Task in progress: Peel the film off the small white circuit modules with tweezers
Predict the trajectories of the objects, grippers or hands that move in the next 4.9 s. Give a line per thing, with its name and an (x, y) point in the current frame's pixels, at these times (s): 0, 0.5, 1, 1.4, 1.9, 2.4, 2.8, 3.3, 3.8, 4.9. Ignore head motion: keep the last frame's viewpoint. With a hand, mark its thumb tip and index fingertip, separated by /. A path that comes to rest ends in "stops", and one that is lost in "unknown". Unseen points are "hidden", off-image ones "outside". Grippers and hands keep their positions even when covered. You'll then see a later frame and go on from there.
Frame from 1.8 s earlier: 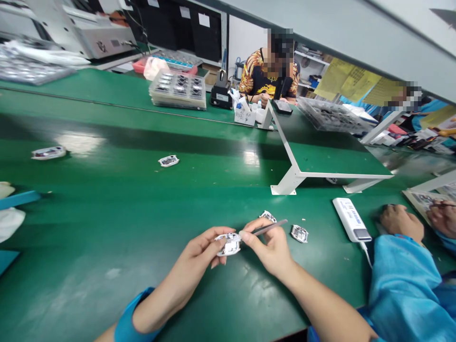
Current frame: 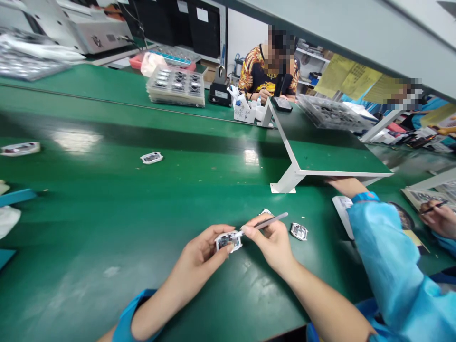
metal tweezers: (263, 224) (264, 225) (264, 226) (263, 227) (262, 240) (263, 231) (261, 228) (261, 227) (261, 227) (264, 229)
left hand: (237, 246)/(234, 233) (238, 246)/(234, 232) (236, 245)/(234, 232) (235, 242)/(233, 232) (230, 232)/(230, 229) (225, 232)/(232, 230) (228, 237)/(233, 233) (232, 241)/(235, 235) (232, 245)/(237, 236) (232, 238)/(236, 234)
right hand: (244, 228)/(247, 228) (244, 230)/(246, 230) (244, 231)/(246, 231) (243, 231)/(245, 232) (238, 240)/(240, 240) (241, 234)/(243, 233) stops

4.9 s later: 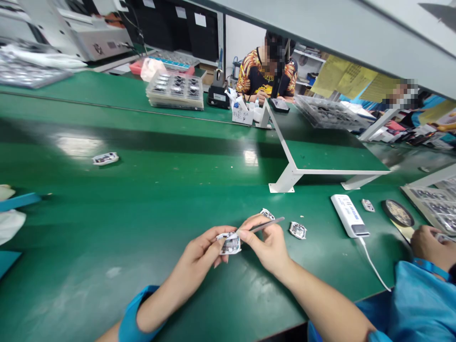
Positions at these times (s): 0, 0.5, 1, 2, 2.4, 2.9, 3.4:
metal tweezers: (261, 227) (263, 230) (265, 220) (260, 231) (262, 247) (261, 240) (257, 236)
small white circuit module: (229, 243) (229, 243) (230, 243) (227, 247) (223, 247) (222, 249) (223, 251)
right hand: (239, 232)/(241, 232) (245, 228)/(247, 230) (250, 219)/(251, 220) (238, 235)/(240, 233) (234, 248)/(236, 248) (236, 244)/(237, 246) (236, 243)/(237, 243)

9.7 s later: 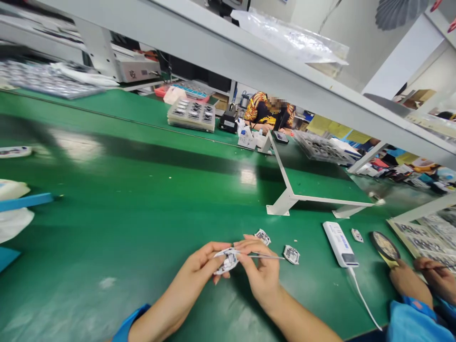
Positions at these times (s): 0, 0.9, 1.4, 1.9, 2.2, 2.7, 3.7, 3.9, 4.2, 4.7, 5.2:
metal tweezers: (259, 256) (261, 254) (251, 265) (241, 275) (252, 268) (270, 257) (256, 259) (261, 257) (255, 259) (260, 242) (262, 239)
small white circuit module: (226, 261) (221, 264) (203, 227) (189, 197) (181, 181) stops
small white circuit module: (262, 237) (262, 237) (262, 237) (262, 237) (262, 237) (216, 237) (222, 262) (224, 257) (222, 260) (219, 261) (216, 262)

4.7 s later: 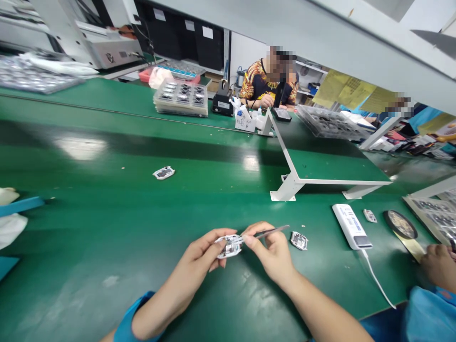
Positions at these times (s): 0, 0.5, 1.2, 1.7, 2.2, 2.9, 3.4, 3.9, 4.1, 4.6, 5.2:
left hand: (231, 238)/(235, 235) (236, 238)/(235, 237) (236, 241)/(237, 236) (236, 244)/(236, 236) (236, 247)/(236, 237) (237, 249)/(236, 237) (237, 244)/(236, 235) (235, 238)/(235, 235) (230, 237)/(234, 233) (232, 240)/(238, 239) (234, 244)/(239, 239)

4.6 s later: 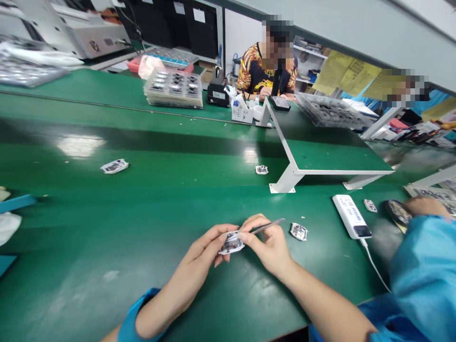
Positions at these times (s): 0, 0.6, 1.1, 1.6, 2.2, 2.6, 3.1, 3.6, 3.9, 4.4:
metal tweezers: (261, 228) (261, 224) (263, 225) (263, 227) (264, 228) (259, 239) (263, 248) (262, 231) stops
right hand: (240, 234)/(242, 234) (244, 227)/(245, 229) (244, 229)/(246, 229) (243, 230)/(244, 231) (243, 231)/(244, 229) (239, 243)/(240, 241) (238, 248)/(239, 249) (241, 236)/(242, 236) stops

